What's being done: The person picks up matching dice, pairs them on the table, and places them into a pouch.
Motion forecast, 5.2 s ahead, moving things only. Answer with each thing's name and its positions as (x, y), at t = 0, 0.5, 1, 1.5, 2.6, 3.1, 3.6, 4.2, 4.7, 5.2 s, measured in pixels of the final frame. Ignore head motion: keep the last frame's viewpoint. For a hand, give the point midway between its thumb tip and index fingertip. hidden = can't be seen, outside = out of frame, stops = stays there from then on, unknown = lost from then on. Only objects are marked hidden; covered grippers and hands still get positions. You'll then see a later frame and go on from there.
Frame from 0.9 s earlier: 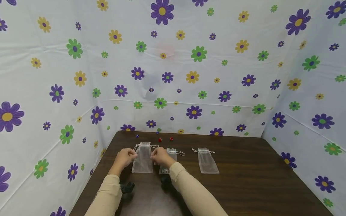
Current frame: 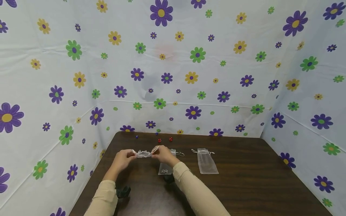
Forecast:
sheer white drawstring pouch: (143, 154) (144, 158) (144, 159) (144, 159) (144, 162) (144, 163) stops
left hand: (135, 159) (135, 163) (134, 167) (134, 166) (141, 160) (140, 161) (141, 162) (140, 163) (135, 166) (137, 164)
right hand: (150, 158) (151, 163) (152, 166) (152, 166) (152, 167) (153, 168) (146, 157) (145, 162) stops

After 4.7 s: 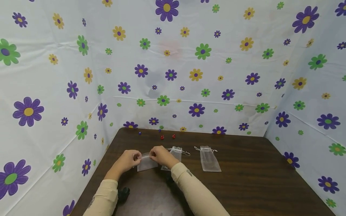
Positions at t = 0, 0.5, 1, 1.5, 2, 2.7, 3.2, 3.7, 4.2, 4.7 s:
red die: (162, 137) (162, 137) (162, 137) (162, 137) (162, 137) (162, 137) (162, 137) (162, 136) (158, 139) (152, 148)
right hand: (148, 159) (149, 159) (155, 149) (156, 155) (157, 151) (163, 136) (161, 138) (160, 137) (156, 142) (151, 151)

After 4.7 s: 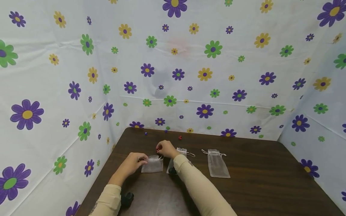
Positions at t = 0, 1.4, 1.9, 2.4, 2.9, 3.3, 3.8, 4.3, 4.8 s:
red die: (180, 138) (180, 138) (180, 138) (180, 137) (180, 136) (180, 136) (174, 134) (162, 145) (160, 151)
right hand: (156, 153) (172, 141) (181, 138) (181, 137) (179, 139) (179, 139) (172, 137) (161, 147) (160, 153)

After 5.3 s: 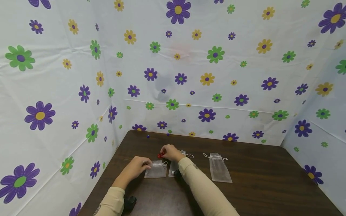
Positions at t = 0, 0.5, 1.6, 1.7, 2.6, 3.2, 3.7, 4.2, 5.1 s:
red die: (159, 156) (159, 156) (158, 154) (158, 154) (156, 150) (154, 153) (154, 154) (156, 173) (155, 173)
right hand: (161, 157) (161, 157) (155, 159) (155, 159) (154, 152) (151, 156) (151, 158) (151, 157) (160, 151)

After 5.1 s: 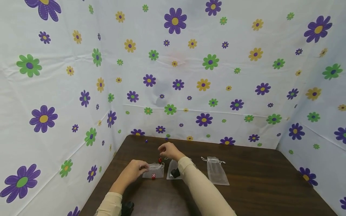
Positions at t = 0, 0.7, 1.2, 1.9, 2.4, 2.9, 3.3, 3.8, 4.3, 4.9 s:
red die: (160, 160) (160, 159) (160, 159) (161, 149) (156, 149) (154, 169) (150, 176) (149, 175) (147, 177) (148, 177)
left hand: (147, 172) (146, 173) (146, 172) (147, 172) (148, 172) (148, 172) (147, 172) (145, 165) (142, 159) (136, 158)
right hand: (158, 154) (159, 161) (159, 160) (160, 151) (154, 152) (152, 158) (153, 166) (155, 167) (155, 161) (160, 157)

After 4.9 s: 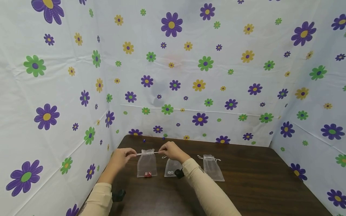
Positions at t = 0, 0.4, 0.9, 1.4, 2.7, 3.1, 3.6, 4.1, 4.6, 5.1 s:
sheer white drawstring pouch: (212, 168) (212, 168) (212, 168) (212, 168) (212, 168) (212, 168) (208, 169) (206, 168) (198, 156) (195, 161)
left hand: (134, 156) (133, 156) (133, 157) (133, 156) (169, 155) (188, 165) (193, 167) (195, 168) (190, 157) (186, 164)
right hand: (158, 155) (160, 154) (162, 154) (164, 153) (206, 156) (217, 165) (213, 168) (210, 167) (203, 157) (200, 163)

